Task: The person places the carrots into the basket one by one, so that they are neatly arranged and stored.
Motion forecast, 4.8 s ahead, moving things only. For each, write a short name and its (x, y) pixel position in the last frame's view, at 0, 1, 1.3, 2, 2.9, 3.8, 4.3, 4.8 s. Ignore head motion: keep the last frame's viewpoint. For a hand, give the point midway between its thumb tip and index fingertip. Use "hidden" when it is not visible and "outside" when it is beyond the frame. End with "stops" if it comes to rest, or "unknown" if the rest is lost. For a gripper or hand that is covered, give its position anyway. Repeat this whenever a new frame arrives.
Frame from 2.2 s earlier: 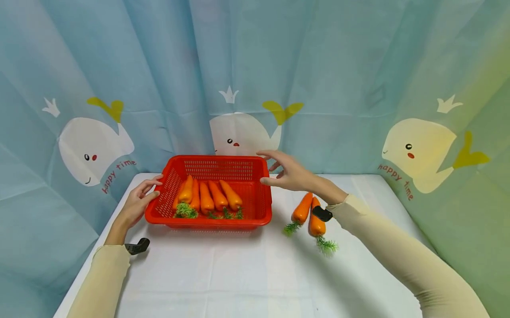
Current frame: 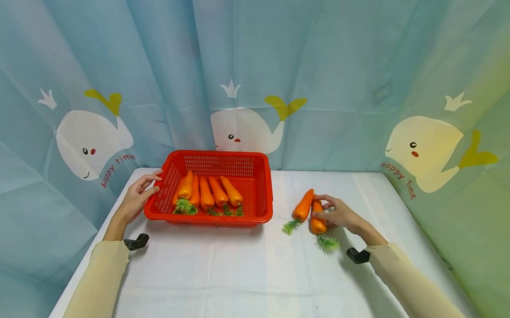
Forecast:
orange carrot with green leaves: (318, 218) (319, 218) (319, 218) (330, 206) (336, 187) (266, 169) (227, 176) (207, 183)
right hand: (323, 207) (324, 209) (325, 208) (336, 197) (347, 179) (272, 161) (232, 168) (213, 176)

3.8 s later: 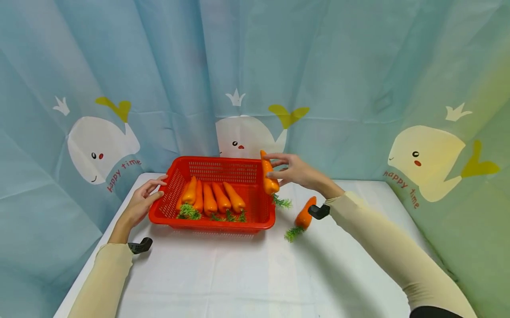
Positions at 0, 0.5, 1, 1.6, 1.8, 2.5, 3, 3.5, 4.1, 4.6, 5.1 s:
orange carrot with green leaves: (269, 175) (230, 181) (211, 188) (206, 194) stops
right hand: (275, 167) (235, 173) (216, 181) (210, 187) (208, 188) (207, 189) (212, 187) (228, 181) (274, 176) (322, 187) (329, 192)

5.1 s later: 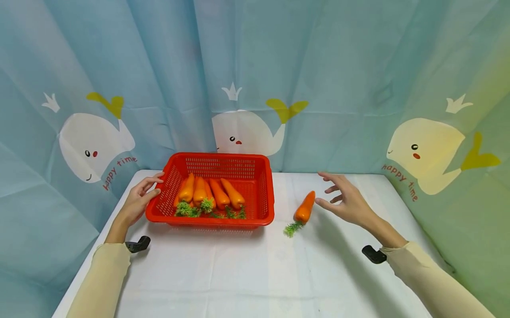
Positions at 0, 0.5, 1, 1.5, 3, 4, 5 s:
orange carrot with green leaves: (304, 208) (304, 208) (303, 209) (303, 210) (311, 193) (297, 172) (223, 180)
right hand: (328, 188) (320, 191) (315, 197) (314, 200) (320, 184) (307, 162) (229, 174)

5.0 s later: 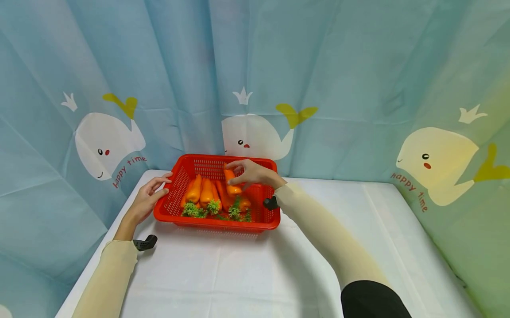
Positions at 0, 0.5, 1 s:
orange carrot with green leaves: (232, 182) (224, 192) (220, 194)
right hand: (236, 177) (228, 185) (224, 188)

